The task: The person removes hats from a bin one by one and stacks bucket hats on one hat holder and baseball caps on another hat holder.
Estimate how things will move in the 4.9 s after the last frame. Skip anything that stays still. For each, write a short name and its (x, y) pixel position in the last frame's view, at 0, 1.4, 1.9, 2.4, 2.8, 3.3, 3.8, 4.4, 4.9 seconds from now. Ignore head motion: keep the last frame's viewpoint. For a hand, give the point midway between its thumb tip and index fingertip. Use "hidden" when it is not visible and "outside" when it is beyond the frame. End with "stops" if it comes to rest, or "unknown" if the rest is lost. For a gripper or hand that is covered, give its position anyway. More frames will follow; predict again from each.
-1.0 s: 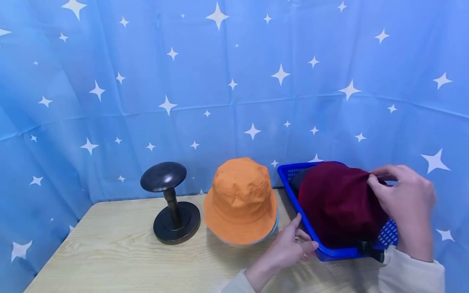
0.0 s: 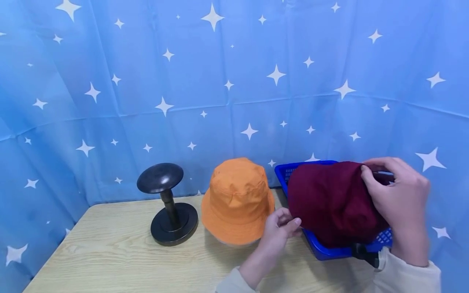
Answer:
maroon bucket hat: (336, 203) (346, 199) (337, 193) (297, 186) (265, 182) (241, 179) (239, 179) (237, 181) (239, 184)
left hand: (307, 220) (307, 208) (298, 202) (261, 194) (234, 193) (213, 190) (208, 190) stops

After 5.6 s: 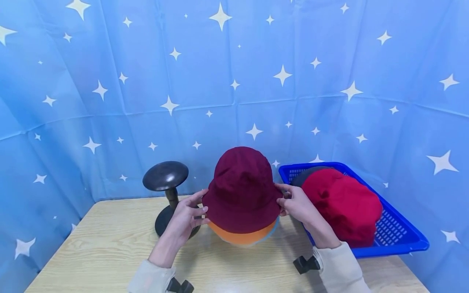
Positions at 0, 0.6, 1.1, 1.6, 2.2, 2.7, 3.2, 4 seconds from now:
left hand: (214, 198) (215, 202) (215, 204) (214, 203) (239, 228) (293, 243) (316, 228) (315, 228)
right hand: (282, 193) (280, 199) (279, 202) (280, 201) (296, 193) (334, 176) (346, 182) (355, 170)

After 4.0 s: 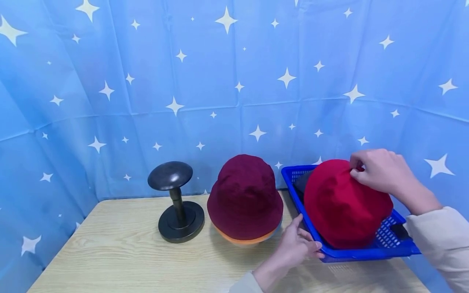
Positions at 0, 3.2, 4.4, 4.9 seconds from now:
red bucket hat: (347, 203) (292, 192) (246, 177) (247, 178)
left hand: (318, 229) (249, 199) (210, 184) (212, 185)
right hand: (358, 172) (341, 173) (289, 172) (290, 174)

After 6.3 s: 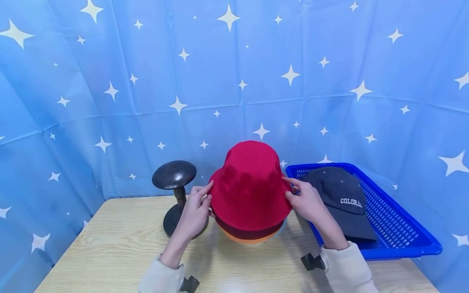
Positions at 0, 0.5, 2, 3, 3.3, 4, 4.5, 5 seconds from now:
left hand: (218, 188) (219, 192) (221, 192) (225, 195) (223, 195) (265, 217) (302, 232) (327, 232)
right hand: (290, 185) (290, 187) (290, 189) (288, 195) (289, 197) (306, 194) (327, 179) (341, 167)

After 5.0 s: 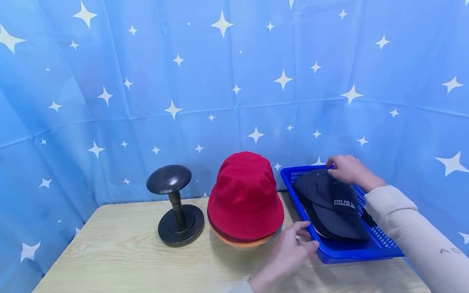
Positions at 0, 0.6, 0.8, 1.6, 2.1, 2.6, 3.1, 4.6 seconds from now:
navy COLORADO baseball cap: (333, 203) (332, 202) (332, 202) (331, 203) (332, 203) (333, 202) (332, 193) (323, 196)
left hand: (322, 233) (320, 231) (320, 231) (320, 233) (320, 234) (320, 234) (320, 232) (316, 224)
right hand: (334, 168) (336, 170) (339, 169) (343, 174) (343, 170) (348, 166) (353, 158) (356, 153)

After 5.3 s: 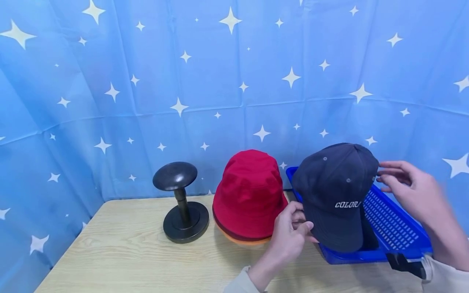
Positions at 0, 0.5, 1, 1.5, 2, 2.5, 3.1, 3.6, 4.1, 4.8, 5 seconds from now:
navy COLORADO baseball cap: (336, 194) (332, 185) (313, 180) (258, 177) (208, 166) (175, 161) (174, 170) (171, 178) (168, 192) (173, 205) (174, 205)
left hand: (318, 220) (315, 214) (289, 208) (238, 207) (189, 193) (157, 187) (148, 188) (144, 191) (143, 202) (154, 214) (158, 216)
right hand: (384, 168) (368, 193) (349, 194) (295, 190) (247, 180) (210, 178) (201, 188) (199, 195) (194, 207) (195, 221) (201, 218)

